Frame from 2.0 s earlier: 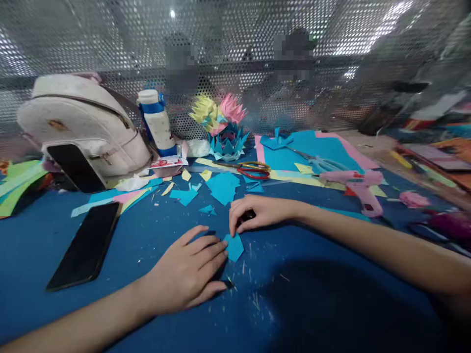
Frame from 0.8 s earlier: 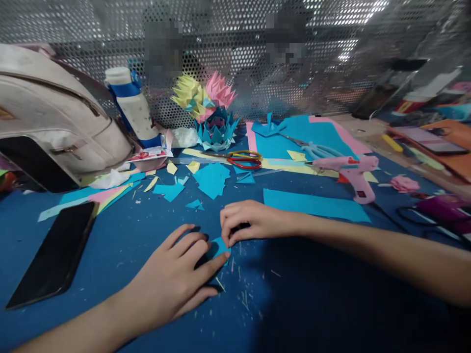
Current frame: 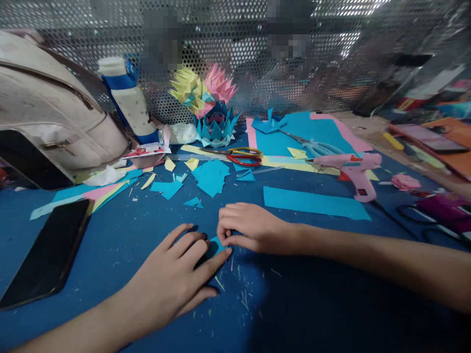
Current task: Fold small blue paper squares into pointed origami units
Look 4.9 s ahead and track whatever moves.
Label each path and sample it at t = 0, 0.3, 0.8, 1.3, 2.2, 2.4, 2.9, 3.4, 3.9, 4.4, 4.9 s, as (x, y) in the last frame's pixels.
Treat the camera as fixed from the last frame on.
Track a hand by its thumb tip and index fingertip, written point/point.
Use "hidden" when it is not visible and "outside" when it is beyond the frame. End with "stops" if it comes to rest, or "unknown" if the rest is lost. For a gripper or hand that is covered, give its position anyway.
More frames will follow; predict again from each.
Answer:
left hand: (221, 291)/(230, 253) (222, 291)/(229, 254) (220, 290)/(228, 253) (219, 287)/(228, 254) (221, 286)/(228, 247) (220, 288)/(230, 251) (216, 285)/(228, 257) (214, 282)/(224, 256) (214, 279)/(224, 255) (211, 277)/(222, 256) (211, 276)/(221, 256)
right hand: (221, 244)/(225, 243) (220, 243)/(224, 243) (221, 239)/(222, 240) (239, 257)/(229, 252) (231, 232)/(223, 234) (229, 232)/(219, 233) (232, 246)/(222, 241) (231, 237)/(226, 241) (222, 237)/(217, 240) (227, 253)/(224, 250) (232, 258)/(225, 252)

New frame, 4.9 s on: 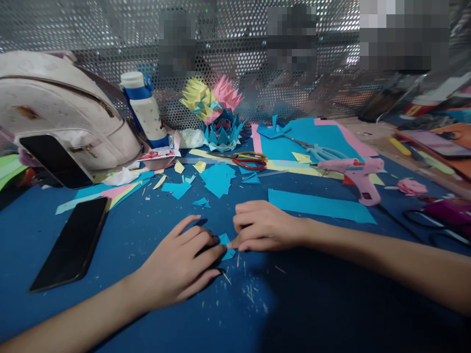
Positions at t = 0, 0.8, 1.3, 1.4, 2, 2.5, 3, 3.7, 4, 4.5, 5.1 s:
small folded blue paper: (227, 246) (224, 242) (229, 247) (229, 247) (229, 247) (228, 246) (228, 245) (232, 253) stops
left hand: (220, 268)/(228, 251) (211, 258)/(222, 255) (219, 269)/(229, 249) (218, 268)/(229, 249) (217, 266)/(231, 250) (220, 269)/(230, 251) (224, 294)/(230, 256) (225, 298)/(229, 259) (225, 290)/(228, 254) (224, 287)/(230, 250) (226, 293)/(229, 253)
right hand: (240, 252)/(232, 248) (238, 249)/(233, 248) (236, 244)/(237, 243) (235, 242)/(232, 239) (238, 255)/(238, 250) (236, 255)/(235, 255) (234, 251)/(238, 244) (232, 239)/(228, 238) (231, 239)/(230, 244) (234, 237)/(235, 239) (235, 244)/(234, 242)

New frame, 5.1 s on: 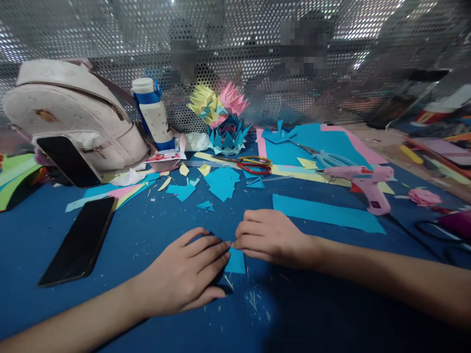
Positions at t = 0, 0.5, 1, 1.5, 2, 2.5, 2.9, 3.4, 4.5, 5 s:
small folded blue paper: (235, 260) (235, 260) (236, 260) (235, 263) (235, 263) (236, 263) (235, 264) (235, 264) (237, 280) (238, 282)
left hand: (229, 298)/(232, 257) (230, 300)/(233, 258) (231, 300)/(233, 259) (226, 295)/(231, 261) (226, 297)/(233, 261) (229, 283)/(235, 263) (231, 251)/(228, 247) (229, 253)/(227, 247) (228, 257)/(229, 263) (235, 276)/(234, 273)
right hand: (239, 249)/(237, 247) (237, 247)/(239, 247) (238, 247)/(245, 248) (236, 247)/(234, 249) (240, 257)/(244, 257) (242, 258)/(242, 255) (237, 260)/(240, 253) (240, 259)/(239, 252) (241, 261)/(242, 260) (243, 272)/(245, 266)

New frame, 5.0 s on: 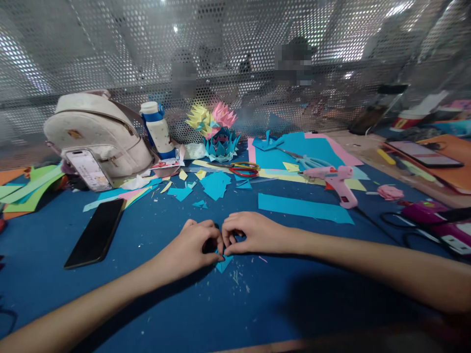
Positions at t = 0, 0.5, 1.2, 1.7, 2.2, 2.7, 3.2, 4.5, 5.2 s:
small folded blue paper: (224, 261) (222, 258) (219, 243) (218, 241) (219, 236) (220, 235) (219, 234) stops
left hand: (222, 258)/(221, 254) (220, 252)/(218, 244) (218, 228)/(216, 235) (216, 225)/(214, 234) (215, 222)/(213, 230) (216, 222)/(211, 230) (213, 231)/(213, 232) (214, 234)/(220, 239) (212, 225)/(213, 228)
right hand: (228, 253)/(230, 248) (223, 257)/(227, 245) (221, 238)/(222, 237) (221, 235)/(222, 235) (220, 229)/(222, 232) (220, 226)/(222, 229) (223, 226)/(224, 229) (228, 230)/(223, 235) (223, 228)/(221, 230)

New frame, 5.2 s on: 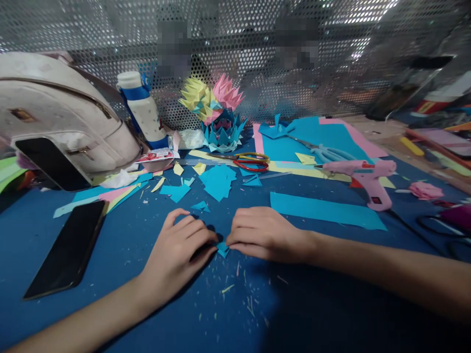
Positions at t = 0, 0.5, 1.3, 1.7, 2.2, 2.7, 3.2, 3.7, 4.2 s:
left hand: (217, 241)/(217, 243) (215, 241)/(213, 242) (211, 244)/(214, 247) (221, 265)/(227, 258) (228, 282)/(231, 262) (229, 289)/(230, 267) (218, 251)/(216, 242) (218, 240)/(217, 239) (221, 248)/(219, 257)
right hand: (231, 245)/(227, 244) (231, 243)/(232, 243) (234, 247)/(234, 245) (235, 246)/(236, 245) (241, 253)/(236, 245) (227, 268)/(207, 245) (227, 253)/(227, 244) (229, 237)/(230, 242) (230, 255)/(231, 252)

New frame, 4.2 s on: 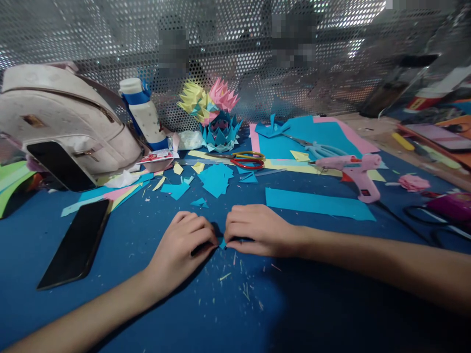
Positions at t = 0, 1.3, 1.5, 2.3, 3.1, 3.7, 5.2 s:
left hand: (218, 239)/(217, 246) (220, 238)/(221, 242) (220, 241)/(222, 245) (221, 255)/(224, 251) (216, 249)/(225, 246) (217, 248)/(227, 247) (220, 246)/(223, 247)
right hand: (227, 244)/(229, 242) (229, 236)/(230, 239) (231, 236)/(231, 239) (231, 234)/(230, 238) (231, 234)/(230, 237) (229, 234)/(228, 235) (227, 242)/(228, 235)

